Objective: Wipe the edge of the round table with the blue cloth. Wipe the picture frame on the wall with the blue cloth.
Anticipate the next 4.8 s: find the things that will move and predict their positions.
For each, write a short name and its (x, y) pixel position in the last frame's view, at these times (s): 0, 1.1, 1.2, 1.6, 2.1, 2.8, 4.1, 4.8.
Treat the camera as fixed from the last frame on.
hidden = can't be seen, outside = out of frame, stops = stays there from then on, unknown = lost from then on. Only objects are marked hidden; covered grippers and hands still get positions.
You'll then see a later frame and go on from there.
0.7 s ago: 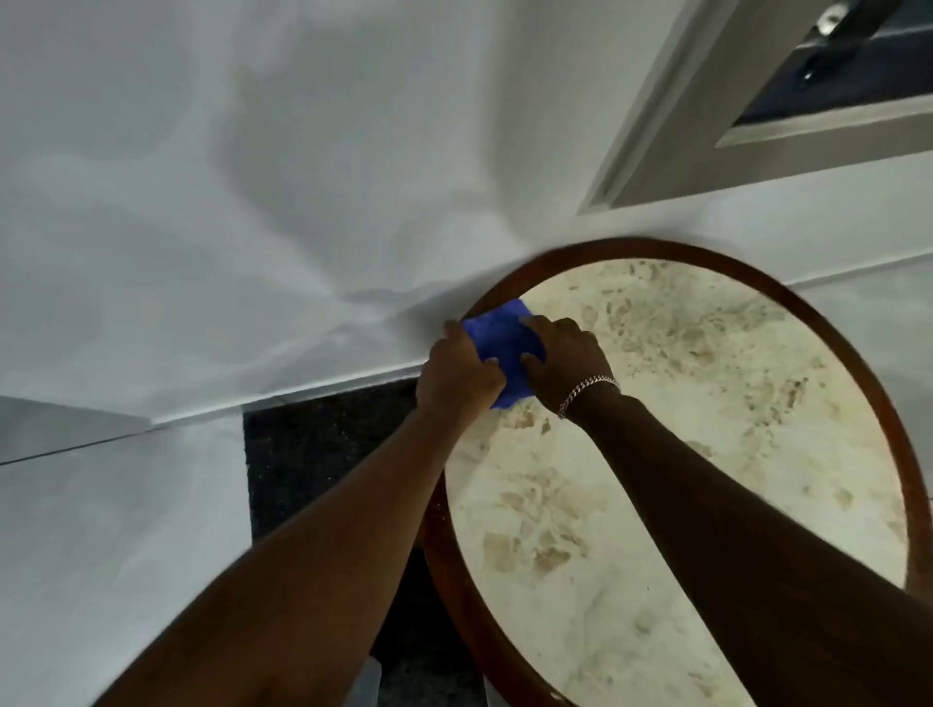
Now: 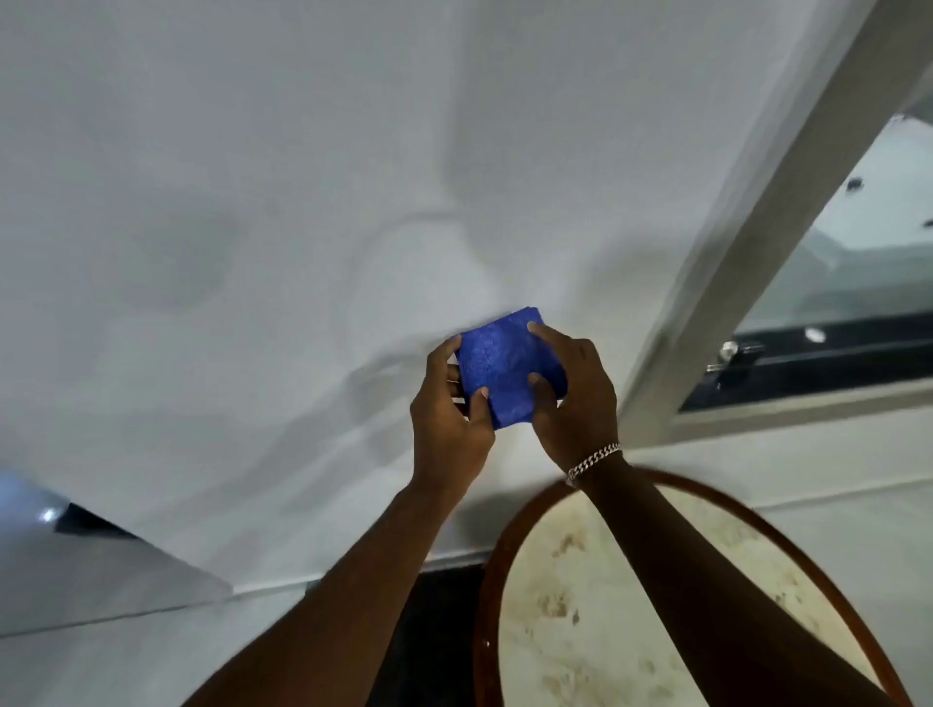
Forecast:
folded blue cloth: (509, 366) hidden hidden hidden outside hidden hidden hidden

